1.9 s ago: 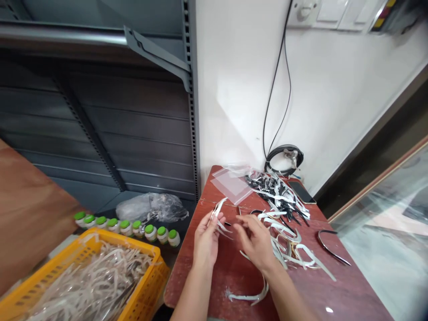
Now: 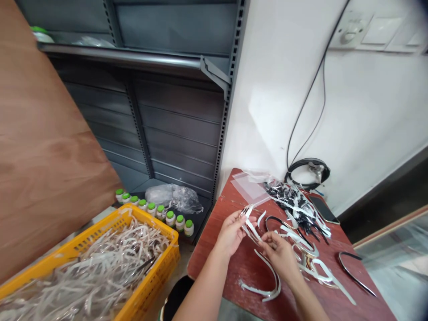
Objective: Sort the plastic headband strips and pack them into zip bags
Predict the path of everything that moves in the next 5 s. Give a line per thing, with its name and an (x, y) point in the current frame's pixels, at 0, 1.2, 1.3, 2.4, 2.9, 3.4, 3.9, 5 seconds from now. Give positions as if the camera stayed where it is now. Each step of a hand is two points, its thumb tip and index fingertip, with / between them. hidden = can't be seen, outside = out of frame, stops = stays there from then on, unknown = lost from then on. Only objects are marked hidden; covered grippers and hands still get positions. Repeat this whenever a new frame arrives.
bundle of white headband strips: (248, 220) (244, 224) (243, 224) (246, 226) (246, 222) (245, 221) (245, 222) (238, 214)
white headband strip: hidden hidden hidden hidden (286, 252) (274, 220) (249, 223) hidden
left hand: (245, 215)/(247, 213) (242, 218)/(243, 215) (241, 217)/(243, 215) (247, 222)/(247, 219) (244, 218)/(243, 215) (245, 218)/(245, 215) (244, 219)/(244, 215) (239, 215)/(237, 212)
right hand: (260, 241)/(261, 243) (274, 237)/(272, 232) (277, 237)/(276, 232) (282, 216)/(278, 212) (294, 249)/(293, 256) (282, 237)/(281, 237) (261, 237)/(258, 235) (280, 214)/(277, 211)

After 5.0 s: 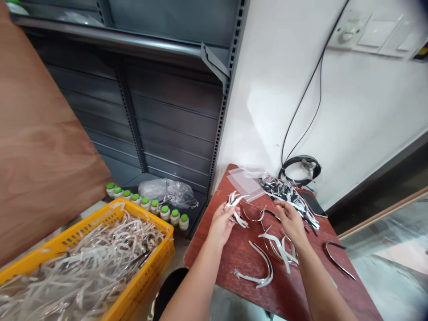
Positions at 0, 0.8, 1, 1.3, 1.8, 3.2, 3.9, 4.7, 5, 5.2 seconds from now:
white headband strip: (267, 202) (260, 202) (261, 210) (251, 204) (245, 221) hidden hidden hidden hidden hidden
white headband strip: (278, 245) (278, 245) (278, 245) (278, 245) (278, 245) (272, 241) (275, 246) (244, 215) (245, 216) hidden
left hand: (236, 208)/(233, 206) (236, 208)/(233, 205) (236, 208)/(233, 205) (238, 210)/(237, 207) (242, 214)/(241, 212) (241, 212)/(238, 205) (240, 211)/(238, 205) (241, 213)/(239, 206) stops
right hand: (275, 208)/(272, 205) (272, 216)/(270, 219) (274, 218)/(272, 216) (260, 219)/(259, 219) (263, 219)/(259, 218) (276, 237)/(277, 240) (288, 245)/(287, 251) (250, 222)/(248, 226) (250, 224)/(248, 228) (247, 225)/(245, 225)

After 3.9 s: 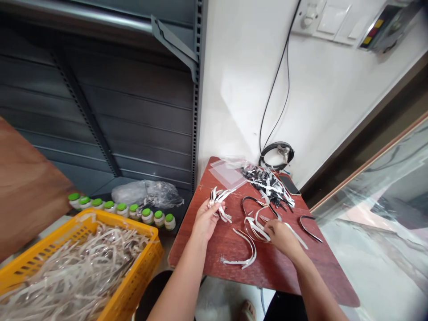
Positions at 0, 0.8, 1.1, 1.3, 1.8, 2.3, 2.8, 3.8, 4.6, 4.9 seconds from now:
bundle of white headband strips: (219, 202) (218, 203) (219, 203) (219, 201) (219, 198) (218, 197) (230, 201) (238, 218) (255, 264) (257, 255)
white headband strip: (257, 229) (226, 206) (226, 207) hidden hidden hidden hidden hidden hidden hidden
left hand: (221, 204)/(218, 198) (221, 205)/(220, 199) (223, 206)/(221, 199) (224, 206)/(221, 199) (220, 205)/(223, 195) (217, 202)/(221, 204) (236, 216)/(242, 209) (243, 244)/(238, 213) (237, 241)/(240, 247) (248, 236)/(250, 247)
right hand: (267, 226)/(267, 232) (230, 212)/(229, 216) (231, 214)/(229, 218) (228, 216)/(227, 216) (226, 215)/(225, 212) (226, 219)/(223, 211) (233, 210)/(232, 208) (241, 224)/(240, 231) (264, 286)/(262, 270) (258, 241)/(259, 249)

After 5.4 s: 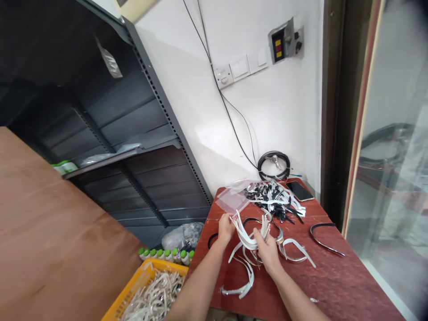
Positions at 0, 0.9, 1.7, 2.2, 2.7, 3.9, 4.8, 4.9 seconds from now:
bundle of white headband strips: (250, 239) (248, 240) (238, 258) (236, 291) (237, 284) (241, 275) (236, 260) (236, 258)
clear zip bag: (231, 201) (228, 203) (196, 260) (219, 256) (212, 259) (213, 252) (220, 259) (220, 257)
left hand: (236, 217)/(235, 215) (215, 219)/(216, 221) (186, 284)/(187, 283) (225, 276)/(226, 282) (218, 274)/(220, 276) (216, 275)/(220, 272) (229, 271)/(231, 271) (227, 269)/(228, 268)
right hand: (254, 230)/(255, 241) (252, 230)/(254, 241) (238, 251)/(240, 259) (233, 274)/(238, 280) (236, 266)/(237, 275) (243, 262)/(247, 268) (242, 253)/(239, 261) (236, 265)/(236, 263)

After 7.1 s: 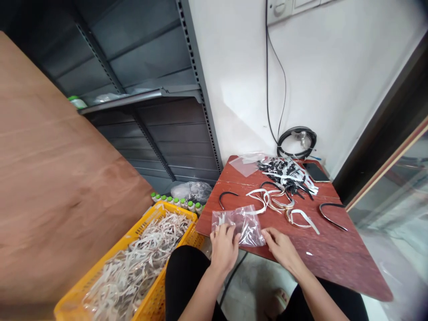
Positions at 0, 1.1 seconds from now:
bundle of white headband strips: (239, 227) (239, 243)
clear zip bag: (238, 226) (241, 236)
left hand: (237, 235)/(237, 226) (250, 210)/(249, 213)
right hand: (263, 231)/(262, 235) (253, 220)/(254, 223)

